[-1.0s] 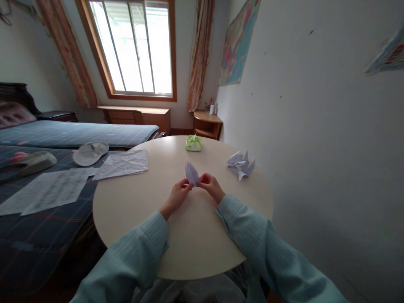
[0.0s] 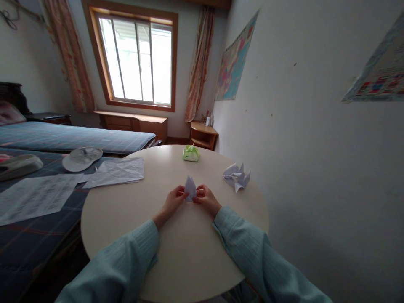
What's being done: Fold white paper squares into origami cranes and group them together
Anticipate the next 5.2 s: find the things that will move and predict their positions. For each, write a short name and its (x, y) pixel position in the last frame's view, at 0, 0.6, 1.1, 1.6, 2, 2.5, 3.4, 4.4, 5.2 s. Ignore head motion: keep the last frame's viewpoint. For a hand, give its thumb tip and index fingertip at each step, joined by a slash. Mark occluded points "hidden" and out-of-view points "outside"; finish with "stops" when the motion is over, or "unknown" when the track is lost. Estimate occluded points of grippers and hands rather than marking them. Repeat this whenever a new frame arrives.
white origami paper crane: (190, 189) (189, 192) (190, 192) (189, 192) (188, 192) (188, 194) (183, 199) (188, 186) (190, 183)
left hand: (190, 193)/(188, 192) (190, 194)/(187, 192) (189, 191)/(187, 190) (188, 189)/(185, 189) (188, 190)/(185, 189) (188, 191)/(187, 187) (186, 186)/(188, 187) (189, 190)/(187, 196) (189, 190)/(184, 200)
right hand: (192, 199)/(197, 191) (187, 196)/(188, 195) (188, 197)/(190, 194) (187, 198)/(189, 195) (187, 198)/(189, 196) (187, 196)/(189, 198) (184, 205)/(184, 205) (190, 191)/(189, 193) (190, 191)/(190, 197)

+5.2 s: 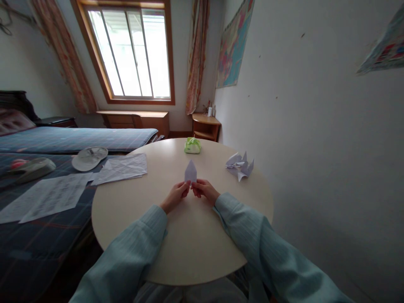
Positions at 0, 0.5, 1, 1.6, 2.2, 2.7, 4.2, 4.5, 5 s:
white origami paper crane: (191, 174) (190, 172) (190, 173) (192, 172) (193, 174) (193, 175) (190, 182) stops
left hand: (191, 180)/(186, 191) (189, 178)/(185, 190) (188, 178)/(184, 189) (190, 180)/(190, 184) (190, 181)/(190, 180) (190, 181)/(190, 179) (189, 180)/(188, 179) (190, 183)/(187, 180) (190, 183)/(191, 182)
right hand: (192, 182)/(192, 188) (194, 180)/(194, 186) (194, 180)/(194, 186) (193, 180)/(194, 184) (200, 173)/(201, 175) (200, 174)/(200, 176) (195, 180)/(198, 176) (195, 181)/(196, 174) (193, 182)/(193, 176)

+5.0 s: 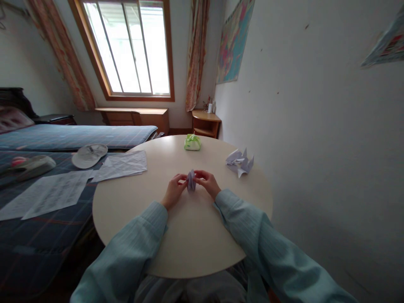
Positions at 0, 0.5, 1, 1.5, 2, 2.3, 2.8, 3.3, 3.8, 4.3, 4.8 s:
right hand: (193, 179)/(193, 173) (192, 178)/(194, 178) (192, 179)/(191, 181) (193, 178)/(192, 181) (195, 179)/(195, 179) (196, 179)/(195, 179) (197, 180)/(195, 180) (193, 181)/(194, 180) (195, 182)/(195, 181) stops

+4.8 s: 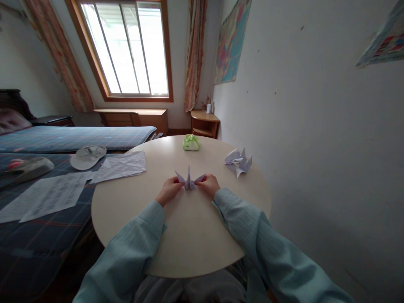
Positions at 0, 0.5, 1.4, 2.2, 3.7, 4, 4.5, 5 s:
left hand: (186, 183)/(187, 183) (187, 182)/(186, 183) (183, 177)/(183, 175) stops

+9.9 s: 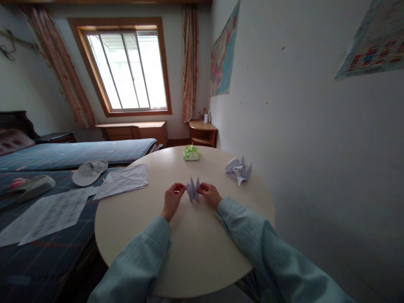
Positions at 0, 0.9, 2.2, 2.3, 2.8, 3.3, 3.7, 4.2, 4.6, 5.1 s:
left hand: (187, 187)/(185, 187) (191, 189)/(192, 187) (193, 190)/(193, 190) (193, 190)/(193, 190) (192, 188)/(193, 189) (193, 190)/(193, 191) (192, 189)/(192, 190) (193, 190)/(193, 190) (185, 185)/(185, 185) (180, 185)/(180, 185)
right hand: (195, 189)/(196, 190) (196, 188)/(195, 189) (196, 189)/(195, 191) (196, 189)/(196, 191) (196, 189)/(196, 191) (196, 189)/(195, 192) (196, 189)/(195, 192) (195, 189)/(195, 192) (202, 183)/(199, 178) (194, 188)/(195, 189)

